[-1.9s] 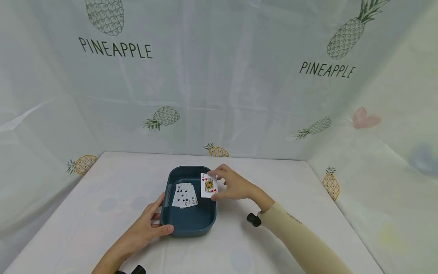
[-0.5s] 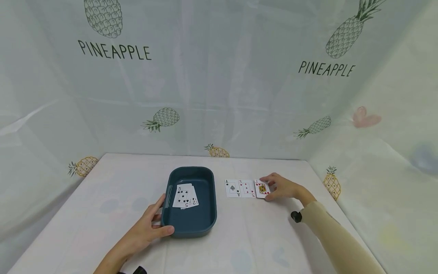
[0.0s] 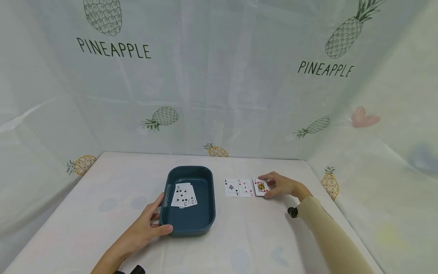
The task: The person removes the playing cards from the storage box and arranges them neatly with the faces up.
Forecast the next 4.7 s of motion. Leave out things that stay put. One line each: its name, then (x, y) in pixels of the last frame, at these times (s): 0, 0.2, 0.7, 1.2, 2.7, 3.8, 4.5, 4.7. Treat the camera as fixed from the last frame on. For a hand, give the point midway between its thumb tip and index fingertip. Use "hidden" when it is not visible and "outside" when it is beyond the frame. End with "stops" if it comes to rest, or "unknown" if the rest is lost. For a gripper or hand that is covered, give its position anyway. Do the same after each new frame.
right hand: (264, 190) (264, 190) (263, 191) (262, 191) (262, 191) (235, 176) (188, 187) (186, 189)

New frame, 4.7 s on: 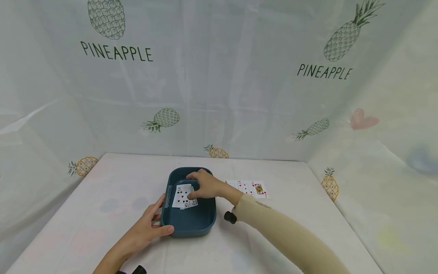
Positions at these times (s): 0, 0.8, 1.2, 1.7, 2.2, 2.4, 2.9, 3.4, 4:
right hand: (187, 190) (180, 197) (182, 199) (182, 199) (181, 200) (181, 198) (179, 197) (179, 196) (179, 192)

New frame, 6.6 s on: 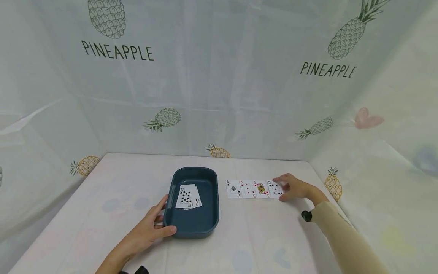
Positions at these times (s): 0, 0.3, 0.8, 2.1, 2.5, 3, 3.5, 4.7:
right hand: (280, 193) (280, 193) (280, 193) (279, 192) (279, 192) (278, 191) (276, 187) (193, 186)

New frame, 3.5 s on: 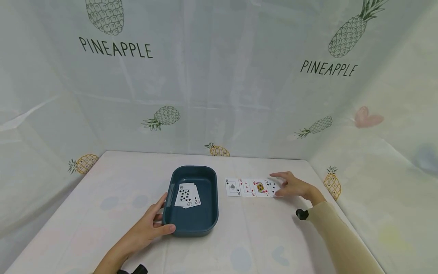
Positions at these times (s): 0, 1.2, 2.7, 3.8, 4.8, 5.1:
right hand: (275, 186) (192, 185) (185, 198) (186, 200) (184, 199) (185, 196)

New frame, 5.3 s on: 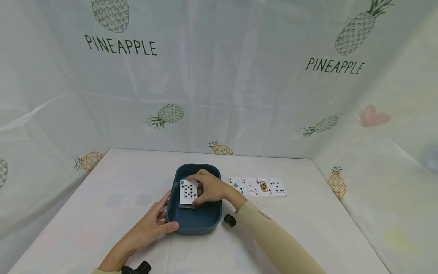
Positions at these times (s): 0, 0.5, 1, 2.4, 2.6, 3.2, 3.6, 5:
ten of spades card: (189, 192) (189, 189) (209, 185) (293, 187) stops
right hand: (188, 194) (189, 192) (210, 187) (296, 190) stops

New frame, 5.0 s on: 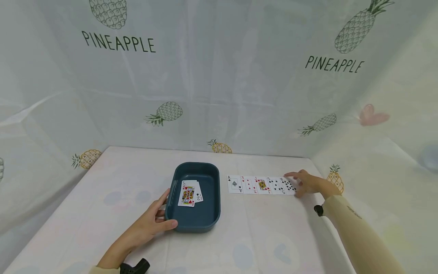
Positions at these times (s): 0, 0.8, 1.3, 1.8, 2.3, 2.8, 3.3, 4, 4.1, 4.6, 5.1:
king of hearts card: (188, 195) (188, 195) (188, 195) (188, 195) (188, 195) (188, 195) (187, 195) (189, 196) (189, 196) (185, 193) (204, 186)
right hand: (294, 188) (294, 187) (262, 171) (204, 178) (187, 190) (185, 193) (186, 199) (187, 197) (187, 198) (185, 195) (205, 189)

